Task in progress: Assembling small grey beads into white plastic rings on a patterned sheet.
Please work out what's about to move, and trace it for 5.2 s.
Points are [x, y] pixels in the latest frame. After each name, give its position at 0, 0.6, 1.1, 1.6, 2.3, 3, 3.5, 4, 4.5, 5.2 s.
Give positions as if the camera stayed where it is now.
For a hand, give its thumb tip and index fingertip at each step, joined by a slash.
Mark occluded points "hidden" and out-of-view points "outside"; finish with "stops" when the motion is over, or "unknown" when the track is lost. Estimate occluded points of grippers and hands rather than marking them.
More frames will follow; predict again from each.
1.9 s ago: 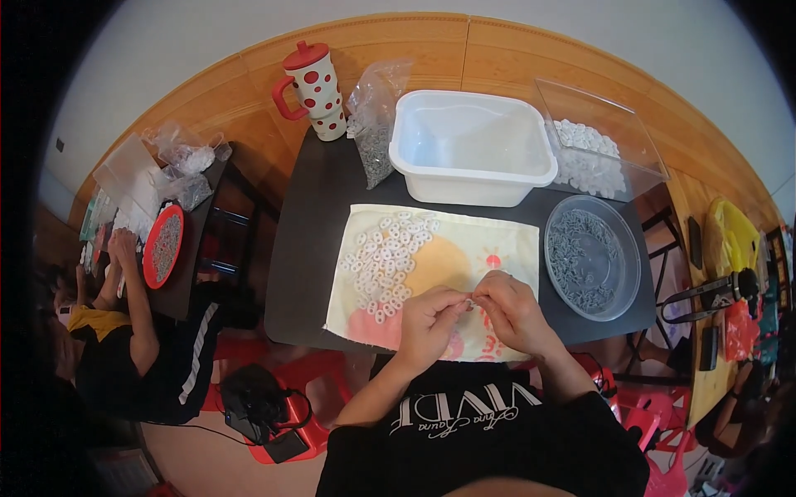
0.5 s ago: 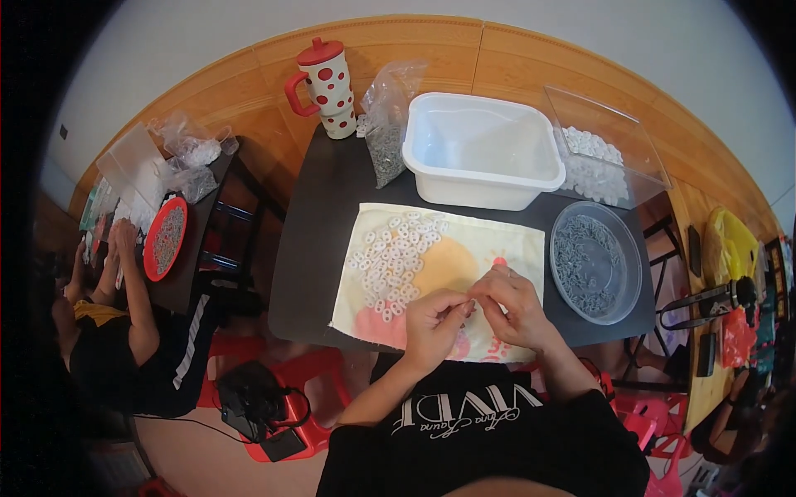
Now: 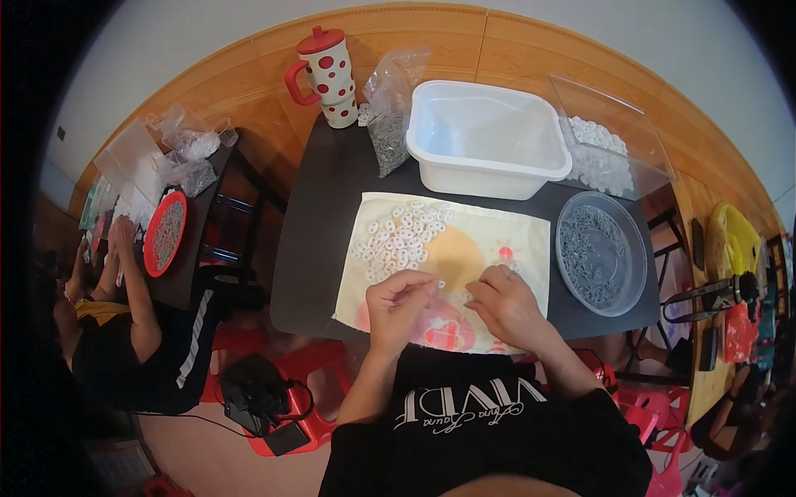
white plastic ring: [440, 285] [462, 298] [472, 302] [455, 295] [462, 296] [481, 302] [477, 299] [477, 304] stops
white plastic ring: hidden hidden hidden hidden hidden [486, 286] [479, 292] [477, 298] [480, 302] [477, 305]
left hand: [430, 287]/[433, 276] [454, 301]/[454, 277] [464, 308]/[466, 282] [449, 300]/[447, 278] [454, 300]/[454, 277] [472, 308]/[475, 283] [470, 305]/[472, 282] [474, 312]/[477, 288] [474, 314]/[479, 293] [474, 319]/[480, 297]
right hand: [475, 307]/[473, 292] [495, 285]/[489, 276] [496, 285]/[494, 274] [499, 290]/[495, 280] [495, 298]/[496, 296] [495, 291]/[496, 284] [487, 299]/[488, 295] [487, 304]/[487, 300] stops

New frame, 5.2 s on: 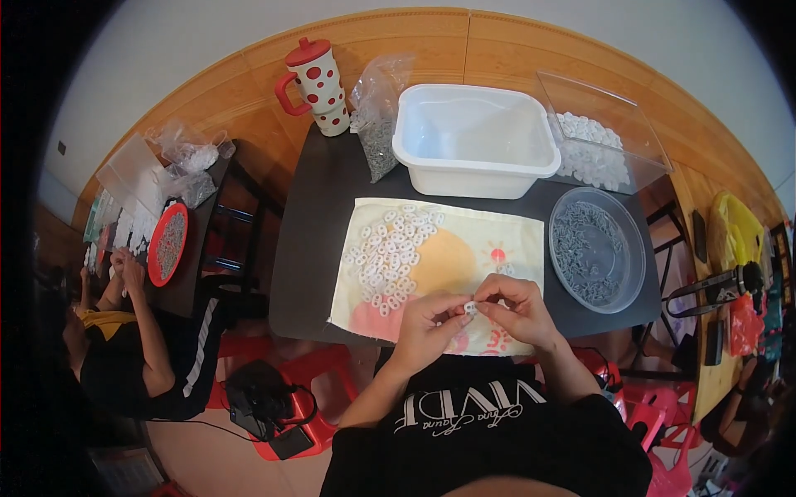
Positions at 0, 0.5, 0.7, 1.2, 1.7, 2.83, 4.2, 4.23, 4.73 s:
left hand: [467, 320]/[472, 297] [469, 323]/[473, 297] [469, 323]/[473, 298] [469, 321]/[474, 300] [470, 323]/[475, 301] [451, 324]/[457, 322] [358, 241]/[362, 221] [360, 237]/[364, 216] [363, 228]/[363, 211]
right hand: [480, 310]/[478, 306] [482, 313]/[481, 313] [483, 311]/[481, 311] [482, 311]/[480, 311] [481, 313]/[481, 310] [481, 333]/[475, 326] [520, 296]/[514, 268] [520, 294]/[514, 264] [520, 276]/[513, 247]

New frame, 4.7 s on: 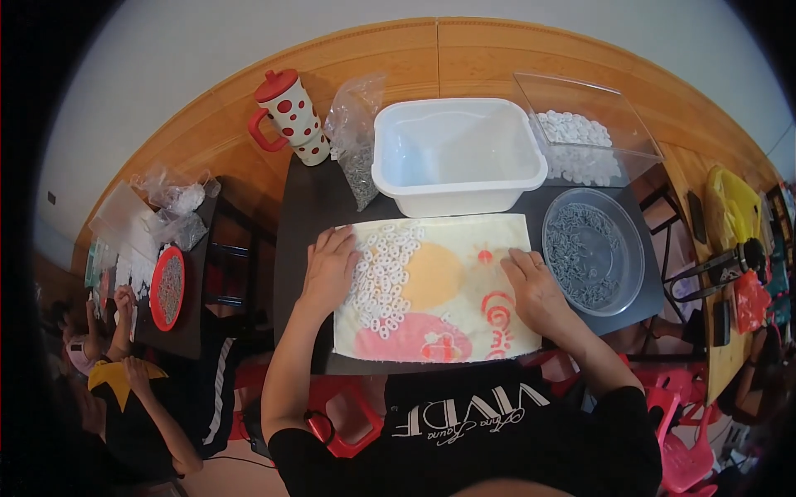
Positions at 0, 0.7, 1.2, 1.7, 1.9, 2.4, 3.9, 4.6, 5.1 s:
left hand: [355, 257]/[353, 240] [448, 338]/[449, 318] [440, 329]/[446, 314] [446, 309]/[453, 290] [448, 307]/[454, 290] [475, 320]/[477, 311] [419, 275]/[429, 262] [450, 317]/[451, 307] [465, 316]/[467, 302]
right hand: [518, 288]/[507, 260] [496, 303]/[489, 293] [580, 258]/[575, 245] [588, 262]/[584, 257] [587, 259]/[584, 255] [575, 276]/[577, 273] [510, 332]/[503, 317] [513, 310]/[509, 307] [489, 315]/[490, 308]

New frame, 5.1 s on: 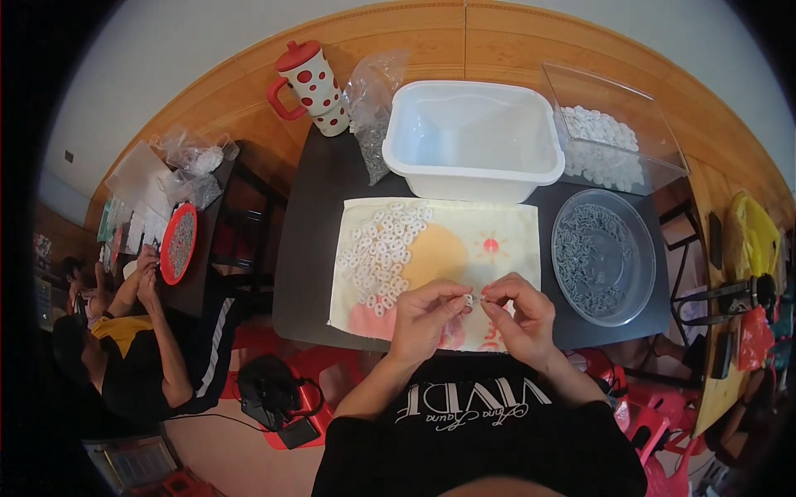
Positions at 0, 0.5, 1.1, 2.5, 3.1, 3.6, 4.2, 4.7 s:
white plastic ring: [469, 299] [468, 306] [470, 306] [471, 300] [458, 313] [451, 309] [449, 306] [452, 302]
white plastic ring: hidden hidden hidden hidden hidden hidden [448, 256] [459, 276]
left hand: [463, 303]/[467, 289] [461, 308]/[467, 297] [460, 311]/[470, 301] [468, 306]/[469, 286] [455, 317]/[457, 310] [447, 315]/[451, 304] [445, 314]/[448, 303] [445, 307]/[446, 289]
right hand: [487, 306]/[489, 299] [483, 308]/[484, 301] [481, 309]/[478, 306] [483, 303]/[485, 301] [487, 287]/[485, 278] [424, 241]/[420, 236] [461, 253]/[456, 244] [467, 275]/[464, 273]

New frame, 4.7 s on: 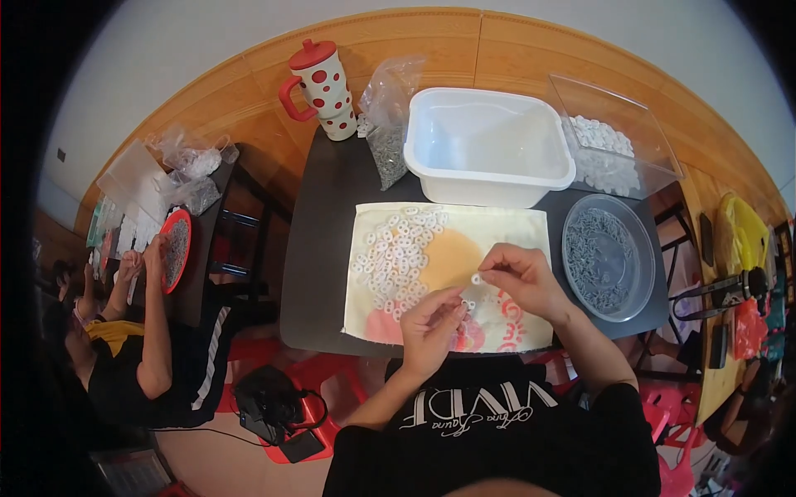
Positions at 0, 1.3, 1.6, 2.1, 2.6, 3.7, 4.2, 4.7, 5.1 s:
white plastic ring: [476, 278] [471, 298] [461, 304] hidden hidden hidden hidden hidden hidden
left hand: [463, 310]/[464, 292] [463, 308]/[464, 289] [452, 311]/[457, 298] [448, 321]/[457, 309] [448, 323]/[457, 308] [455, 318]/[458, 302] [455, 318]/[458, 306] [433, 300]/[436, 285] [466, 304]/[471, 288]
right hand: [484, 277]/[482, 275] [479, 306]/[478, 297] [475, 316]/[469, 309] [474, 328]/[467, 318] [471, 327]/[467, 319] [641, 138]/[640, 127] [506, 306]/[504, 299] [503, 312]/[500, 305] [499, 311]/[498, 303]

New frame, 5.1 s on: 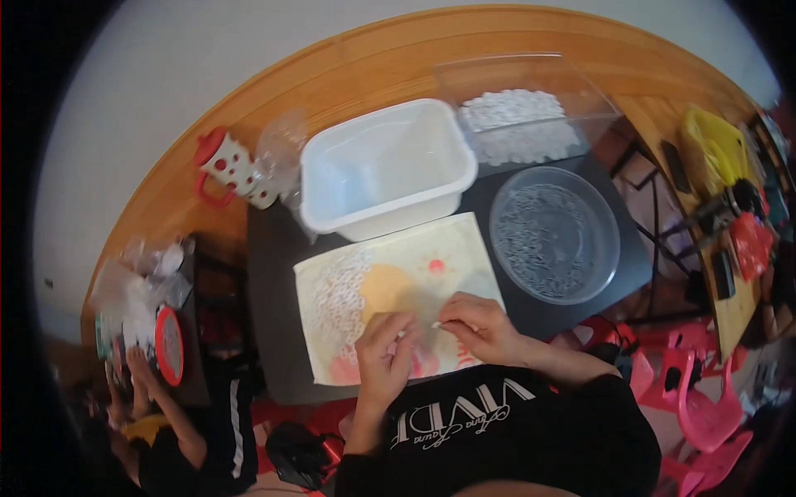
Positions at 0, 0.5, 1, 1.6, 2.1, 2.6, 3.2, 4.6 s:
white plastic ring: hidden [420, 317] [425, 320] [430, 316] [428, 318] [428, 319] [429, 317] [354, 339]
left hand: [412, 331]/[410, 315] [420, 323]/[419, 317] [419, 323]/[420, 312] [424, 316]/[428, 307] [425, 321]/[425, 312] [423, 322]/[425, 314] [424, 321]/[424, 316] [350, 343]/[349, 334]
right hand: [447, 328]/[442, 323] [551, 261]/[548, 252] [557, 257]/[552, 249] [464, 305]/[462, 302] [440, 317]/[435, 316] [435, 318]/[433, 316] [438, 312]/[432, 305] [430, 321]/[426, 312]

